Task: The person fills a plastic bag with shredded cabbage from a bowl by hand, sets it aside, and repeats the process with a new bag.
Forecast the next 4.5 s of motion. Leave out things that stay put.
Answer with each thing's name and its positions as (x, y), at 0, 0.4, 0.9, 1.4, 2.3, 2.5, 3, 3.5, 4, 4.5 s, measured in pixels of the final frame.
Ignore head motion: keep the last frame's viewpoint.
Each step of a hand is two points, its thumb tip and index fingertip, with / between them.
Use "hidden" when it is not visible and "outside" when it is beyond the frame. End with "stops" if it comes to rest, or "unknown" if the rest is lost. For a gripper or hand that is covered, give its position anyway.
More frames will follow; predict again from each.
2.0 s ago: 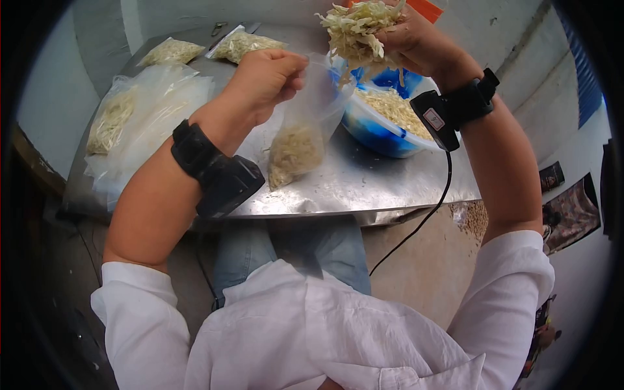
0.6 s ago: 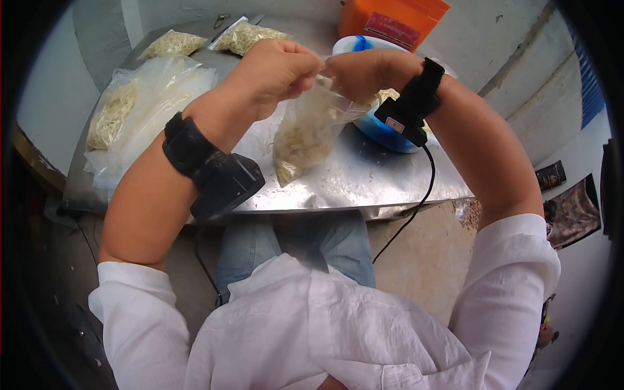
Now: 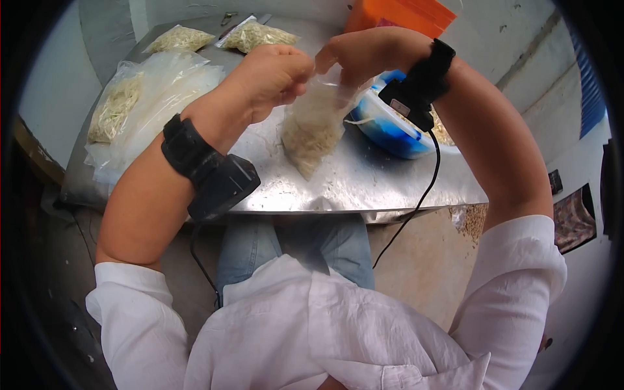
clear zip bag with shredded cabbage: (313, 125) (313, 123) (325, 122) (279, 115) (319, 112) (320, 110) (315, 107) (315, 113) stops
left hand: (313, 68)/(313, 67) (300, 68)/(302, 68) (302, 81)/(305, 74) (281, 38)/(286, 36) (309, 78)/(313, 82) stops
right hand: (343, 96)/(323, 79) (331, 86)/(318, 84) (386, 95)/(380, 93) (345, 157)/(348, 152) (410, 103)/(408, 96) (397, 100)/(396, 90) (354, 85)/(355, 84) (381, 113)/(366, 102) (402, 115)/(389, 104) (417, 133)/(404, 114)

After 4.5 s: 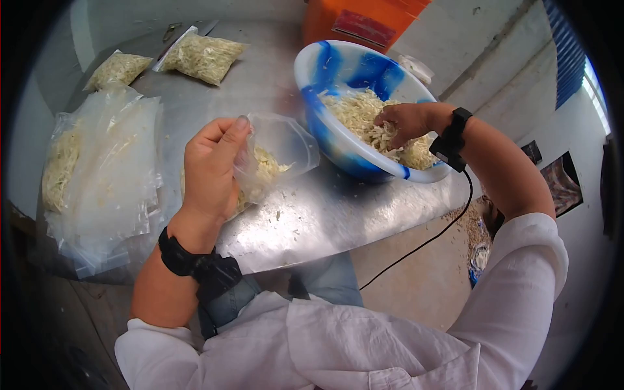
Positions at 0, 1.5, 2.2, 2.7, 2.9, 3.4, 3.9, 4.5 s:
clear zip bag with shredded cabbage: (263, 164) (260, 188) (255, 184) (243, 186) (243, 190) (242, 192) (265, 177) (263, 179)
handful of shredded cabbage: (388, 132) (421, 94) (360, 9) (288, 101) (276, 107) (260, 137) hidden hidden
left hand: (242, 121)/(249, 127) (244, 86)/(242, 94) (246, 93)/(248, 99) (230, 90)/(231, 95) (238, 88)/(240, 95) (244, 89)/(247, 100) (207, 81)/(208, 97) (226, 90)/(225, 101)
right hand: (395, 150)/(376, 126) (417, 108)/(410, 90) (356, 21)/outside (284, 137)/(258, 113) (276, 142)/(250, 128) (271, 147)/(265, 141) (280, 105)/(265, 99) (257, 131)/(263, 128)

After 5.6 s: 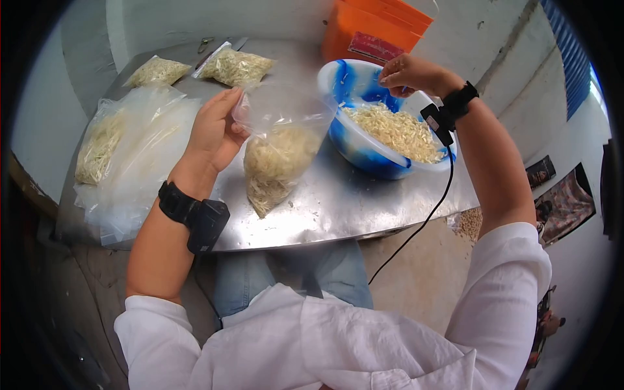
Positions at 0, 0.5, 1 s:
left hand: (236, 89)/(239, 95) (231, 109)/(235, 117) (234, 111)/(240, 117)
right hand: (380, 82)/(378, 82) (399, 119)/(399, 111) (408, 144)/(412, 138)

